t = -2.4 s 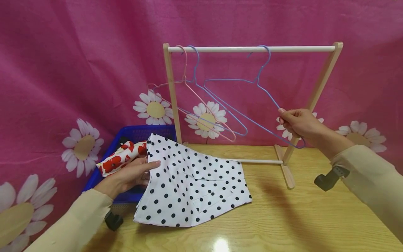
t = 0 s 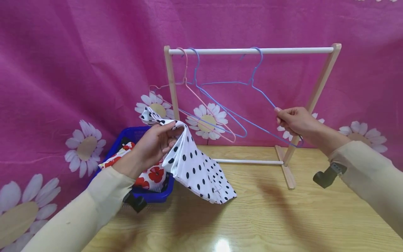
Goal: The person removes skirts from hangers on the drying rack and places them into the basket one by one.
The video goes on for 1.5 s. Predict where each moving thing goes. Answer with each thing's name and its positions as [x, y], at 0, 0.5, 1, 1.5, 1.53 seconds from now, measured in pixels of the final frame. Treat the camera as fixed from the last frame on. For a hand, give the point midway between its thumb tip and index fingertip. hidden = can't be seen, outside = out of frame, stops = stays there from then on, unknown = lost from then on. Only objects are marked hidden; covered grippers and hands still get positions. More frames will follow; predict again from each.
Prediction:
white polka-dot skirt: [192, 162] [188, 148] [185, 144] [187, 138] [187, 137]
left hand: [182, 126] [181, 115] [180, 109] [179, 100] [179, 100]

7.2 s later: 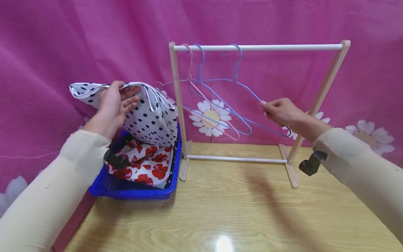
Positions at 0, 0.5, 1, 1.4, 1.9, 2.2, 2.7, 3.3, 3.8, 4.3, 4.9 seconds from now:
white polka-dot skirt: [145, 112] [144, 124] [143, 137] [145, 151] [147, 145] [147, 141] [149, 137] [150, 135] [150, 134] [151, 137] [151, 141]
blue wire hanger: [238, 100] [235, 100] [234, 101] [233, 100] [231, 100] [230, 100] [225, 99] [223, 98] [221, 98] stops
left hand: [131, 87] [131, 103] [130, 119] [131, 134] [139, 126] [140, 117] [144, 112] [145, 111] [146, 112] [145, 114] [154, 118]
right hand: [262, 110] [260, 110] [259, 110] [257, 110] [257, 110] [256, 109] [250, 108] [248, 108] stops

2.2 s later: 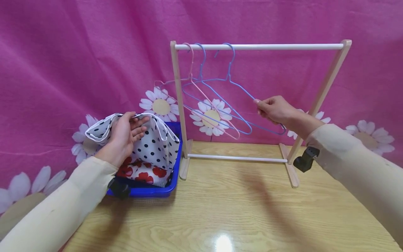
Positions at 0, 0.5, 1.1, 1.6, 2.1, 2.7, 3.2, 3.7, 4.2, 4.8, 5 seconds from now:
white polka-dot skirt: [148, 140] [149, 135] [151, 133] [150, 133] [152, 136] [152, 140] [151, 145] [151, 148] [149, 144] [148, 149] [148, 151]
blue wire hanger: [231, 99] [225, 98] [224, 98] [222, 97] [221, 97] [220, 97] stops
left hand: [141, 116] [145, 111] [146, 110] [147, 111] [146, 113] [154, 117] [160, 122] [167, 131] [155, 139] [152, 150] [149, 154]
right hand: [256, 109] [251, 108] [249, 107] [248, 106] [247, 106] [246, 106] stops

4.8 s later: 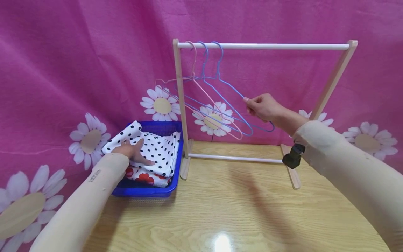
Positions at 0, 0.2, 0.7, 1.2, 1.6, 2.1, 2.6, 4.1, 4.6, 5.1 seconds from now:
blue wire hanger: [220, 98] [220, 98] [219, 98] [217, 98] [217, 98] [215, 97] [211, 98] [205, 98] stops
left hand: [152, 149] [150, 153] [150, 164] stops
right hand: [246, 107] [246, 107] [245, 107] [243, 107] [243, 106] [240, 106] [236, 107] [229, 106] stops

